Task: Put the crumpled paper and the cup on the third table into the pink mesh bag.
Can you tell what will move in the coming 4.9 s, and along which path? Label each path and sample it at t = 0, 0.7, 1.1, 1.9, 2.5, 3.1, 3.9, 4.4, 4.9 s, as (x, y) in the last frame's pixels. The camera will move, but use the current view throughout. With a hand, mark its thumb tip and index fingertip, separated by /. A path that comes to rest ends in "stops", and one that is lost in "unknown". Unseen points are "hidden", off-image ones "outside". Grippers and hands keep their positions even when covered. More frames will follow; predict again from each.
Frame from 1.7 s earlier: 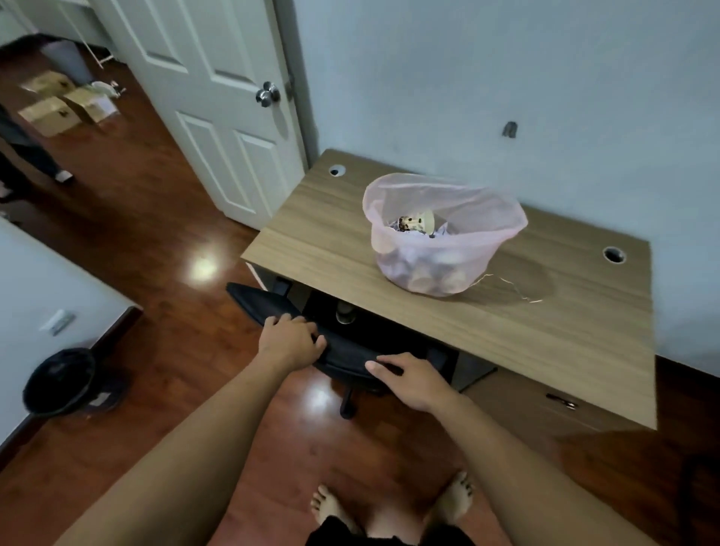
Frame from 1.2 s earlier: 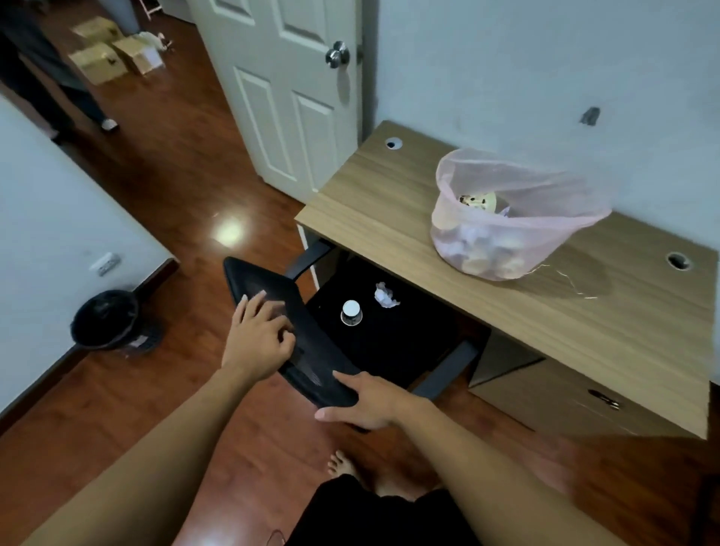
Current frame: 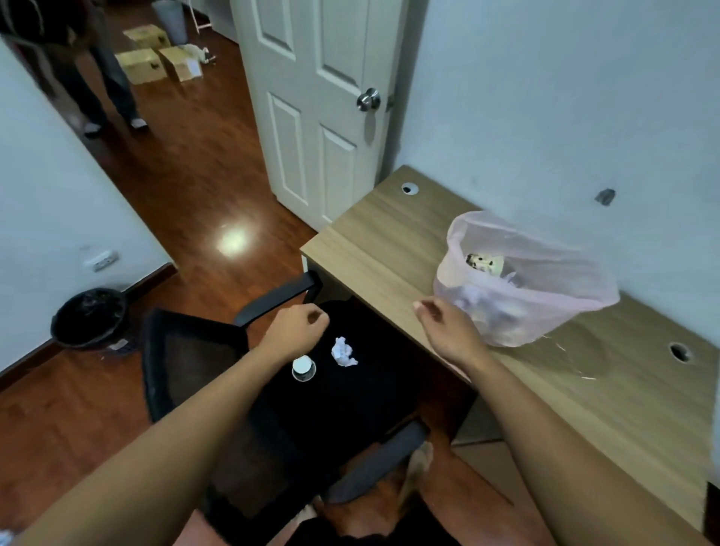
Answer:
pink mesh bag: (515, 284) (504, 279) (427, 277) (370, 402) (359, 405) (350, 407) (348, 406) (359, 408) (344, 405)
patterned paper cup: (303, 367) (303, 367) (303, 367) (303, 367) (303, 367) (301, 333) (331, 386) (336, 390) (329, 383)
crumpled white paper: (343, 352) (343, 352) (343, 352) (343, 352) (343, 352) (343, 352) (343, 352) (339, 341) (349, 372)
left hand: (327, 313)/(326, 326) (451, 262)/(451, 268) (356, 258)/(374, 284) (293, 394)/(300, 410) (298, 362)/(278, 362) (298, 334)/(292, 333) (328, 331)/(324, 335) (340, 348)/(331, 347) (346, 375)/(340, 381)
right hand: (415, 306)/(414, 309) (561, 249)/(565, 266) (482, 235)/(471, 247) (414, 338)/(418, 354) (396, 353)/(404, 369) (380, 349)/(388, 359) (371, 349)/(384, 360) (374, 349)/(385, 360) (371, 347)/(367, 360)

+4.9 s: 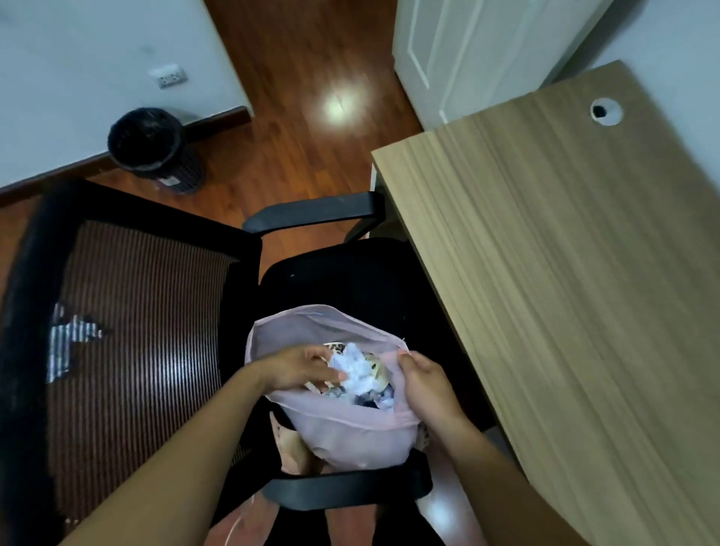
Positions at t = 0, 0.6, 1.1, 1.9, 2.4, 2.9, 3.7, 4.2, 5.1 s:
pink mesh bag: (338, 392) (327, 380) (442, 324) (654, 333) (658, 310) stops
black office chair: (236, 343) (236, 343) (236, 343) (236, 343) (236, 343) (264, 359) (280, 362) (357, 368) (432, 376)
patterned paper cup: (332, 355) (331, 371) (411, 296) (637, 288) (630, 256) stops
crumpled white paper: (356, 368) (352, 387) (467, 342) outside (697, 345) stops
left hand: (347, 377)/(339, 372) (271, 358)/(252, 314) (308, 238)/(289, 261) (658, 207)/(643, 234) (511, 234)/(514, 262) (139, 300)/(142, 317) (107, 381)/(97, 369) (274, 372)/(254, 362) (444, 357)/(429, 344)
right hand: (402, 354)/(388, 369) (372, 376)/(355, 389) outside/(680, 355) outside outside (351, 506)/(375, 479) (83, 485)/(168, 470) (293, 501)/(310, 502) (499, 467)/(487, 481)

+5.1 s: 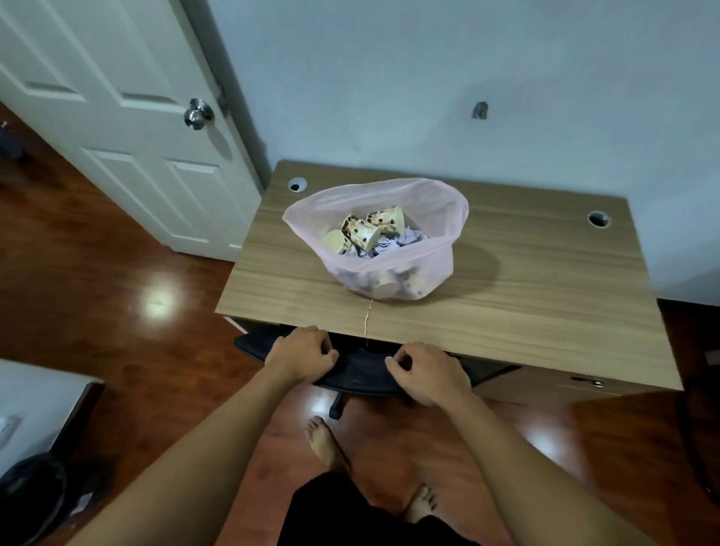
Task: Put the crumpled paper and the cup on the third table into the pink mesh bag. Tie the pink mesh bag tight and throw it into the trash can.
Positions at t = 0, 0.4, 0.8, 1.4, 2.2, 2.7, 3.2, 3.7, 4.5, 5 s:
pink mesh bag: (382, 240) (382, 240) (387, 243) (385, 234) (384, 234) (388, 226) (384, 254) (388, 249) stops
black office chair: (362, 366) (356, 349) stops
left hand: (334, 349)/(327, 353) (282, 225)/(273, 213) (317, 208)/(307, 211) (282, 165)/(297, 175) (290, 167)/(295, 178) (303, 155)/(325, 152) (406, 194)/(402, 196) (394, 202)/(364, 206) (401, 187)/(376, 202) (337, 140)/(356, 124)
right hand: (387, 357)/(398, 368) (435, 243)/(454, 228) (443, 218)/(457, 220) (491, 208)/(483, 214) (487, 188)/(485, 193) (500, 140)/(495, 154) (425, 123)/(418, 141) (407, 130)/(414, 138) (419, 122)/(386, 142) (361, 175)/(377, 169)

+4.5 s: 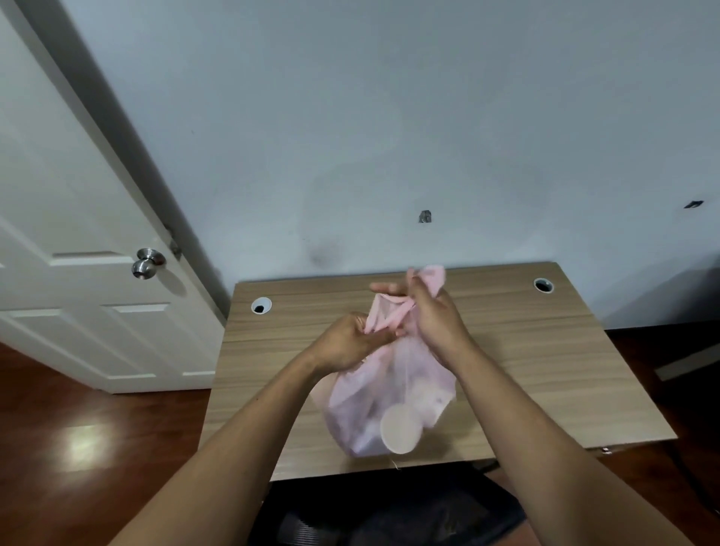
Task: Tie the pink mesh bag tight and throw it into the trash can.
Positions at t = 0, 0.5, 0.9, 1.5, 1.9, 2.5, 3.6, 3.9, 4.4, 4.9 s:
pink mesh bag: (388, 381) (386, 378) (372, 380) (381, 385) (392, 396) (385, 403) (380, 418) (382, 406) (377, 425) (372, 394)
left hand: (402, 332)/(382, 352) (325, 292)/(339, 271) (329, 262)/(347, 267) (328, 283)/(342, 300) (385, 312)/(387, 287) (378, 301)/(395, 294) (379, 304)/(392, 308) (372, 309)/(381, 333) (370, 331)/(370, 358) (343, 344)/(334, 373)
right hand: (407, 272)/(381, 295) (366, 335)/(375, 319) (366, 317)/(367, 327) (390, 293)/(383, 328) (401, 327)/(389, 321) (389, 300)/(383, 342) (378, 371)/(366, 355) (381, 317)/(385, 356) (373, 348)/(385, 364) (396, 358)/(396, 374)

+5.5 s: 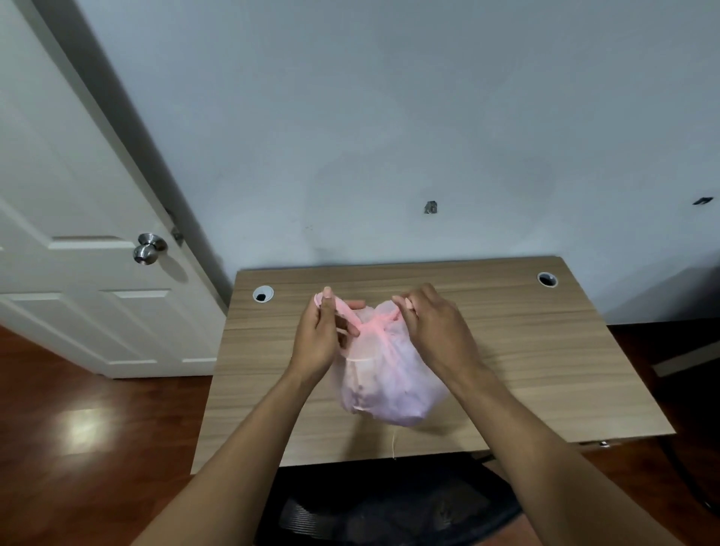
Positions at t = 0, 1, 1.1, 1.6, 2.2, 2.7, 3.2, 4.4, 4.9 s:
pink mesh bag: (386, 369) (399, 373) (399, 377) (394, 391) (401, 383) (387, 400) (393, 409) (392, 419) (265, 439)
left hand: (328, 290)/(353, 321) (379, 316)/(378, 299) (377, 319)/(379, 306) (378, 318)/(372, 322) (392, 311)/(386, 319) (381, 318)/(380, 319) (371, 355)/(367, 361) (374, 404)/(364, 408) (248, 427)/(241, 431)
right hand: (402, 295)/(407, 308) (394, 315)/(389, 312) (393, 316)/(387, 314) (386, 305)/(411, 313) (400, 291)/(407, 330) (386, 350)/(388, 344) (393, 353)/(395, 364) (403, 381)/(401, 390) (265, 414)/(252, 406)

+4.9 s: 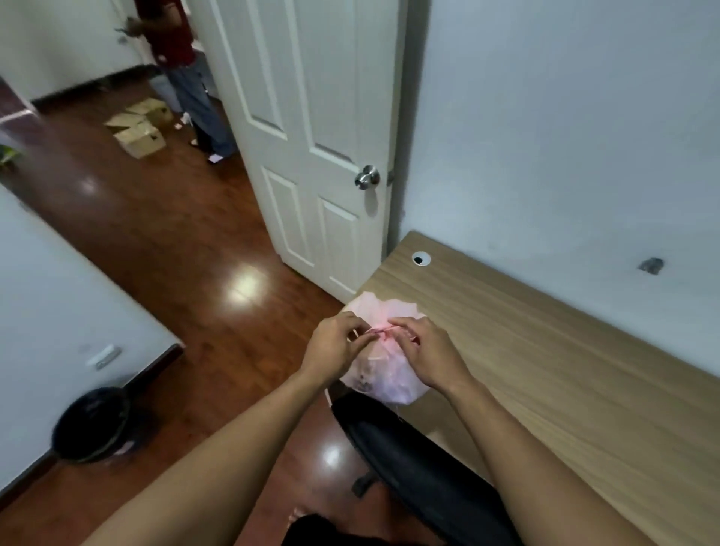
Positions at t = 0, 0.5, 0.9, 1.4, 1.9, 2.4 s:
pink mesh bag: (385, 351) (223, 332) (125, 344) (28, 328) outside outside
left hand: (380, 333)/(372, 334) (210, 305)/(208, 305) (95, 318)/(95, 319) outside outside outside
right hand: (394, 334)/(388, 323) (229, 304)/(227, 295) (124, 305)/(122, 307) (11, 300)/(17, 303) outside outside

